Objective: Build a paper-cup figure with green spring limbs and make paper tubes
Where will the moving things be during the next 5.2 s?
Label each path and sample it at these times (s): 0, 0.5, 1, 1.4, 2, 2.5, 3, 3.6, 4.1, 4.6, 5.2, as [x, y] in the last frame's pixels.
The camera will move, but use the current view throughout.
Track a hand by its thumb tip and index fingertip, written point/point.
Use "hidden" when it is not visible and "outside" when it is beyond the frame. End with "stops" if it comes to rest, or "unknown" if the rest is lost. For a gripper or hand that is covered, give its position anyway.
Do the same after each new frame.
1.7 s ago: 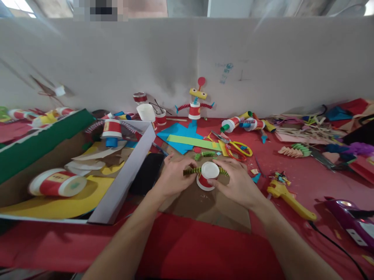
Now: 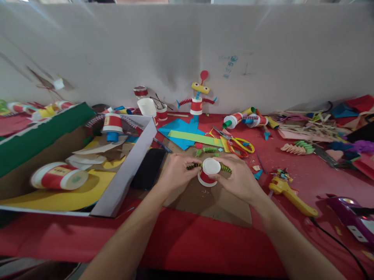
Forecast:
left hand: [199, 167]/[205, 164] [199, 167]/[206, 164] [200, 167]/[205, 164] [200, 168]/[203, 165] [196, 169]/[200, 159] [197, 167]/[201, 165] [199, 167]/[206, 165] [155, 141]/[155, 139] [221, 243]/[230, 249] [218, 243]/[226, 244] [206, 210]/[206, 184]
right hand: [210, 173]/[210, 160] [210, 173]/[210, 161] [211, 173]/[210, 161] [211, 174]/[211, 160] [211, 174]/[212, 160] [211, 174]/[211, 161] [211, 173]/[211, 161] [231, 164]/[231, 150] [237, 238]/[236, 253] [230, 239]/[223, 239] [237, 168]/[230, 167]

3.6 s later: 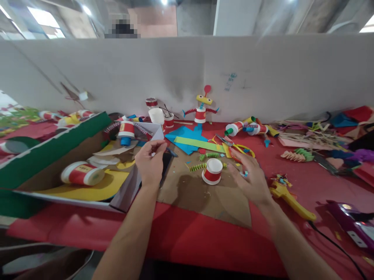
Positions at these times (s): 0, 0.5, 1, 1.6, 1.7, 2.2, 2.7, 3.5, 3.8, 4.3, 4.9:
left hand: [165, 144]/[165, 142] [221, 237]/[230, 244] [218, 238]/[226, 240] [208, 205]/[208, 182] [211, 188]/[202, 160] [215, 173]/[212, 153] [214, 172]/[211, 144] [216, 172]/[210, 144] [221, 172]/[215, 146] [218, 260]/[228, 251] [209, 206]/[207, 193]
right hand: [230, 165]/[231, 154] [235, 232]/[235, 247] [230, 233]/[223, 234] [235, 169]/[229, 168] [226, 160]/[221, 159] [219, 159]/[214, 160] [219, 158]/[218, 160] [260, 134]/[260, 138] [293, 192]/[290, 202] [227, 257]/[225, 267] [210, 182]/[212, 156]

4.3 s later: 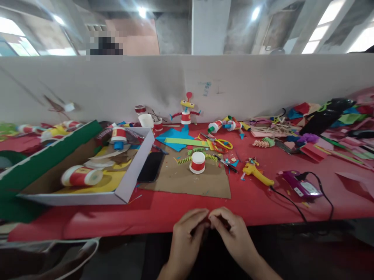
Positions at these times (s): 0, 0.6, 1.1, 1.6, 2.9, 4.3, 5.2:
left hand: [206, 219]/[212, 211] [197, 184]/[195, 177] [187, 254]/[188, 262] [127, 260]/[128, 264] outside/[228, 266] [186, 164]/[180, 148] [159, 140]/[161, 141]
right hand: [211, 213]/[210, 222] [197, 169]/[197, 149] [197, 164]/[196, 149] [206, 233]/[198, 221] [244, 248]/[241, 260] [240, 184]/[234, 185] [193, 148]/[190, 151]

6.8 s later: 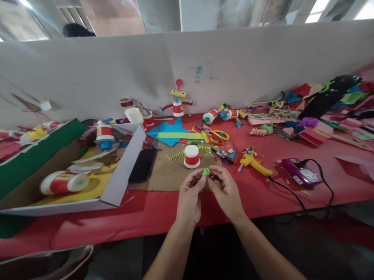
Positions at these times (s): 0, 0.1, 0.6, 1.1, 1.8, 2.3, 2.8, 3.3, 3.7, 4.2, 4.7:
yellow hot glue gun: [250, 160] [250, 160] [248, 160] [252, 162] [233, 181] [227, 180] stops
short green paper spring: [206, 173] [206, 173] [192, 172] [191, 172] [193, 172] stops
left hand: [208, 177]/[204, 169] [209, 178]/[204, 171] [193, 177]/[190, 171] [192, 176]/[189, 169] [194, 176]/[192, 171] stops
right hand: [208, 179]/[210, 168] [208, 181]/[210, 169] [254, 168]/[253, 157] [258, 168]/[255, 162] [229, 190]/[224, 194] [221, 188]/[219, 192] [218, 189]/[216, 188] [219, 189]/[215, 188] [219, 189]/[215, 187] [220, 189]/[216, 188] [221, 186]/[216, 184]

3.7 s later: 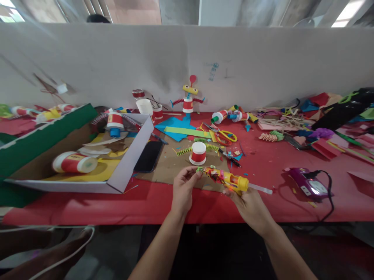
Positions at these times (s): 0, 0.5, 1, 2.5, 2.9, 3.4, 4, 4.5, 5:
yellow hot glue gun: [231, 180] [232, 180] [232, 178] [232, 176] [231, 176] [231, 177] [255, 171] [256, 176] [256, 176]
short green paper spring: [200, 170] [199, 170] [200, 170] [200, 171] [200, 171] [200, 172] [198, 170] [208, 172] [204, 142]
left hand: [201, 173]/[198, 168] [201, 173]/[198, 168] [202, 174]/[199, 168] [202, 175]/[199, 169] [202, 175]/[199, 168] [202, 175]/[199, 168] [199, 175]/[196, 170] [209, 177]/[206, 175] [199, 157]/[196, 144]
right hand: [224, 188]/[220, 186] [225, 188]/[221, 187] [226, 186]/[221, 183] [226, 184]/[223, 187] [226, 184]/[222, 187] [226, 184]/[222, 186] [262, 177]/[261, 170] [210, 180]/[210, 170] [206, 146]/[206, 143]

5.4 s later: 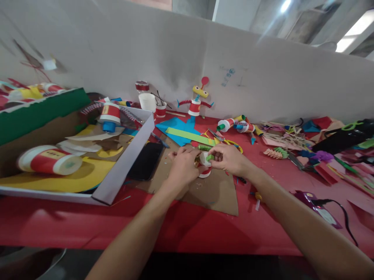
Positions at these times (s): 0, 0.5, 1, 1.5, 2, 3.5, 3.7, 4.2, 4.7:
left hand: [204, 166]/[203, 156] [206, 163]/[206, 155] [206, 163]/[204, 155] [205, 163]/[204, 154] [205, 163]/[206, 154] [186, 164]/[191, 163] [201, 191]/[208, 189] [213, 194]/[219, 193] [217, 216]/[221, 203]
right hand: [211, 161]/[209, 159] [209, 161]/[206, 161] [210, 159]/[206, 157] [213, 157]/[206, 154] [210, 157]/[202, 157] [223, 188]/[220, 197] [226, 190]/[222, 199] [236, 206]/[231, 202] [227, 218]/[222, 216]

